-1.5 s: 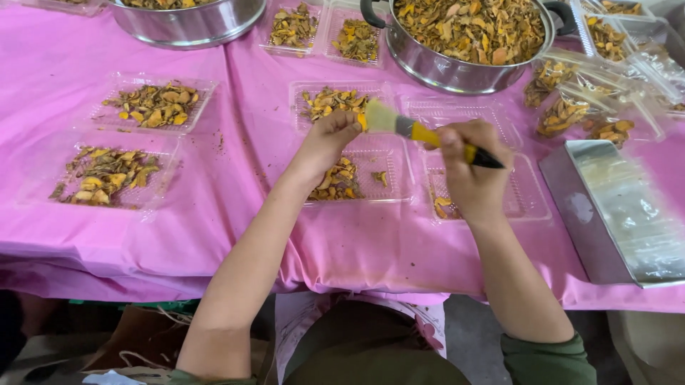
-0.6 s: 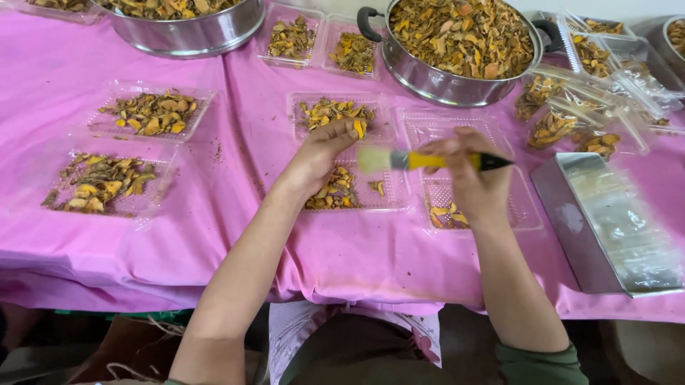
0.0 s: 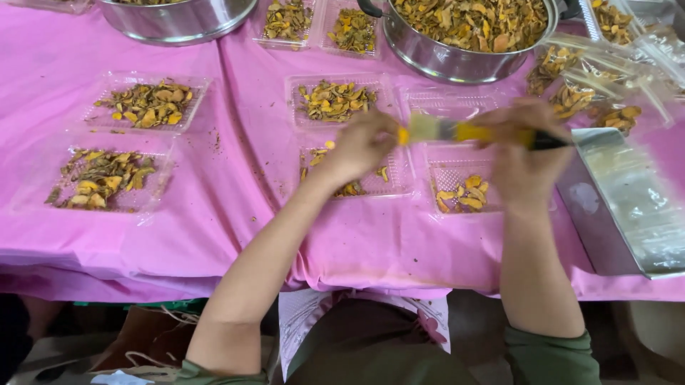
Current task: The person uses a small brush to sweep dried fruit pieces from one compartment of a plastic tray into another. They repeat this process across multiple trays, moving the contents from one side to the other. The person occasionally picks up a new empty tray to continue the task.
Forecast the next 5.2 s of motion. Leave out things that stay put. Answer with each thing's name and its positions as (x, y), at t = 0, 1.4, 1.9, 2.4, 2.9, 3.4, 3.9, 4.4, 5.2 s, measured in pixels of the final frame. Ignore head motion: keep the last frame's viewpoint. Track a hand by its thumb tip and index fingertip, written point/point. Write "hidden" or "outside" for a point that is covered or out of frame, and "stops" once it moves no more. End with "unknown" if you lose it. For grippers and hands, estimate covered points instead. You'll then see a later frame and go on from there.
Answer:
yellow-handled brush: (476, 132) (442, 140) (421, 156) (415, 144) (418, 133) (439, 136) (524, 110) (520, 114) (508, 118)
long brown dried strip: hidden hidden hidden (345, 146) (348, 136) (350, 125) (459, 172) stops
left hand: (396, 142)/(401, 141) (356, 158)/(354, 149) (349, 155)/(356, 149) (349, 131)/(358, 123) (343, 120)/(348, 106) (349, 112)/(357, 94) (441, 178)/(461, 173) (432, 196)/(424, 192) (336, 173)/(346, 175)
right hand: (493, 117)/(485, 126) (457, 119)/(447, 133) (422, 137)/(424, 148) (430, 140)/(424, 144) (430, 134)/(423, 142) (455, 132)/(447, 135) (564, 98)/(549, 113) (559, 99)/(545, 115) (544, 101)/(532, 121)

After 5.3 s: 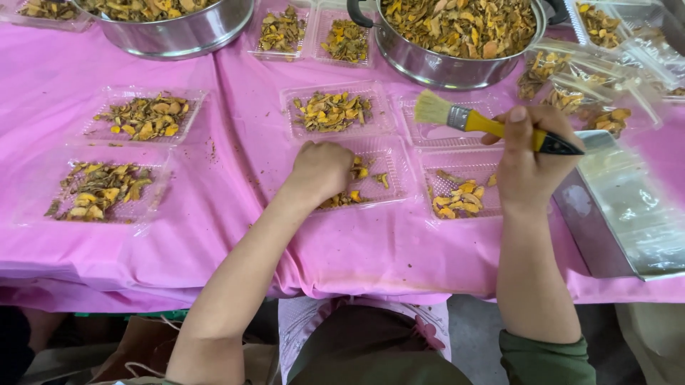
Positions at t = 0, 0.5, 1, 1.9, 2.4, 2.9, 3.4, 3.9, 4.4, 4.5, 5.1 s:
yellow-handled brush: (488, 124) (413, 155) (407, 154) (495, 115) (438, 138) (431, 127) (441, 125) (512, 110) (478, 122) (476, 124) (429, 131)
curved yellow dried slice: hidden hidden hidden hidden hidden (352, 107) (360, 113) (448, 179) hidden hidden hidden
left hand: (330, 174)/(340, 180) (347, 137)/(350, 112) (343, 130)/(338, 98) (346, 158)/(349, 168) (353, 165)/(348, 161) (356, 115)/(362, 113) (357, 117)/(362, 117) (443, 174)/(445, 171) (367, 182)/(360, 190) (362, 178)/(359, 183) (359, 118)/(360, 111)
right hand: (517, 107)/(507, 121) (418, 133)/(415, 144) (415, 136)/(413, 146) (526, 99)/(518, 116) (445, 118)/(443, 132) (442, 122)/(431, 134) (445, 124)/(437, 134) (550, 98)/(538, 113) (502, 105)/(498, 121) (493, 106)/(488, 122) (434, 122)/(430, 134)

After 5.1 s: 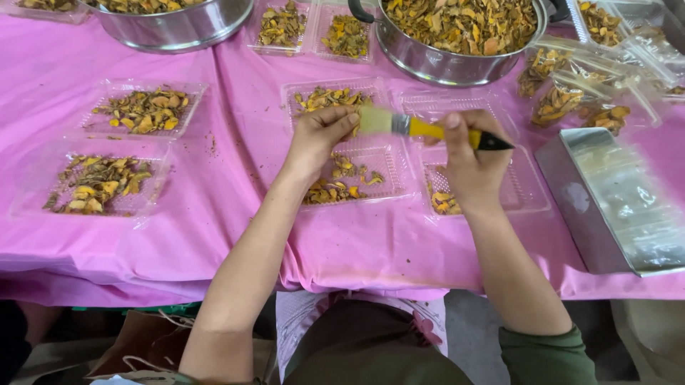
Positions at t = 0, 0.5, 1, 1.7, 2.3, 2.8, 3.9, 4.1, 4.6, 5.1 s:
yellow-handled brush: (428, 129) (422, 141) (513, 109) (472, 121) (416, 142) (424, 130) (482, 126) (441, 142) (411, 136) (421, 134)
thin yellow-brown dried slice: (356, 120) (354, 121) (463, 158) hidden hidden hidden hidden hidden hidden hidden
yellow-brown dried piece: (375, 178) (375, 178) hidden hidden (350, 125) (352, 119) hidden hidden hidden hidden
left hand: (359, 116)/(359, 109) (356, 113)/(358, 112) (462, 161)/(463, 159) (361, 175)/(364, 178) (353, 121)/(346, 86) (348, 114)/(336, 87) (339, 180)/(333, 173) (341, 168)/(338, 164) (338, 123)/(341, 117) (354, 132)/(355, 124)
right hand: (434, 120)/(430, 132) (424, 130)/(422, 134) (540, 89)/(531, 109) (488, 103)/(483, 121) (430, 132)/(428, 142) (436, 131)/(431, 131) (500, 109)/(499, 123) (448, 123)/(450, 133) (428, 136)/(420, 141) (422, 132)/(420, 138)

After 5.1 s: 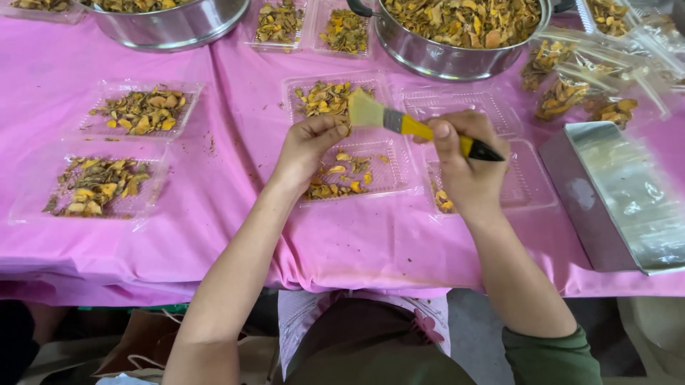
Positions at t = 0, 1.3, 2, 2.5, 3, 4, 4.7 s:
yellow-handled brush: (420, 129) (405, 144) (538, 97) (514, 104) (498, 116) (483, 119) (415, 150)
small tan dried slice: (344, 125) (329, 116) (436, 153) hidden hidden hidden hidden
left hand: (351, 129)/(353, 120) (331, 118)/(338, 118) (433, 152)/(438, 150) (338, 162)/(341, 164) (333, 170)/(329, 171) (346, 174)/(339, 174) (348, 123)/(351, 115)
right hand: (421, 128)/(419, 134) (411, 140)/(409, 142) (580, 74)/(568, 94) (546, 79)/(533, 105) (524, 90)/(516, 117) (503, 95)/(498, 112) (426, 121)/(420, 134)

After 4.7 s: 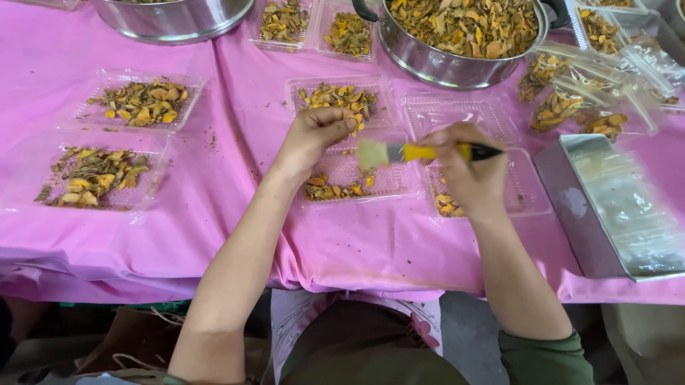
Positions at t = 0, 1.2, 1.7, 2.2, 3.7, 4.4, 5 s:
yellow-handled brush: (423, 153) (412, 138) (512, 112) (502, 117) (432, 143) (412, 154) (534, 107)
left hand: (355, 125)/(358, 117) (353, 117)/(356, 99) (459, 157)/(453, 159) (327, 198)/(309, 184) (352, 115)/(355, 109) (354, 117)/(356, 112) (452, 151)/(455, 161)
right hand: (435, 126)/(428, 138) (433, 135)/(428, 132) (545, 97)/(533, 115) (531, 96)/(525, 117) (448, 143)/(438, 143) (429, 141)/(420, 148) (578, 97)/(556, 110)

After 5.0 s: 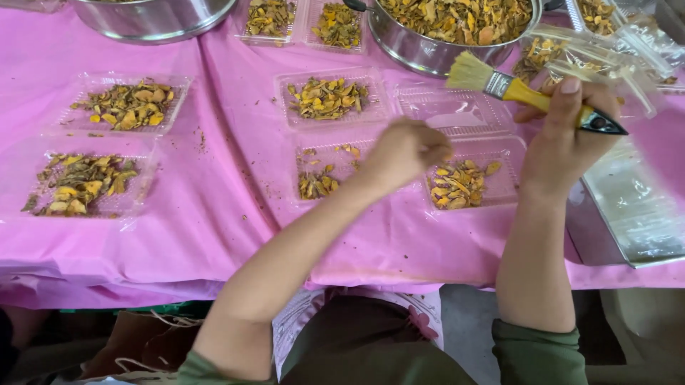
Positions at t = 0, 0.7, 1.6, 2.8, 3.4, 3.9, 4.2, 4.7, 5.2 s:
yellow-handled brush: (528, 95) (500, 105) (417, 148) (432, 123) (419, 130) (423, 124) (488, 105) (514, 103) (496, 110)
narrow yellow dried sliver: hidden hidden (349, 125) (354, 125) (349, 113) (354, 127) (371, 132) hidden hidden
left hand: (447, 143)/(450, 153) (320, 183)/(321, 178) (348, 125)/(347, 114) (352, 122)/(349, 111) (345, 112)/(344, 101) (347, 126)/(349, 117) (361, 125)/(367, 139) (359, 159)/(368, 161) (337, 174)/(343, 175)
right hand: (572, 83)/(551, 98) (533, 84)/(521, 109) (426, 124)/(418, 140) (445, 119)/(434, 127) (449, 119)/(432, 126) (427, 128)/(423, 130) (511, 101)/(504, 108) (542, 86)/(534, 104) (517, 91)/(515, 106)

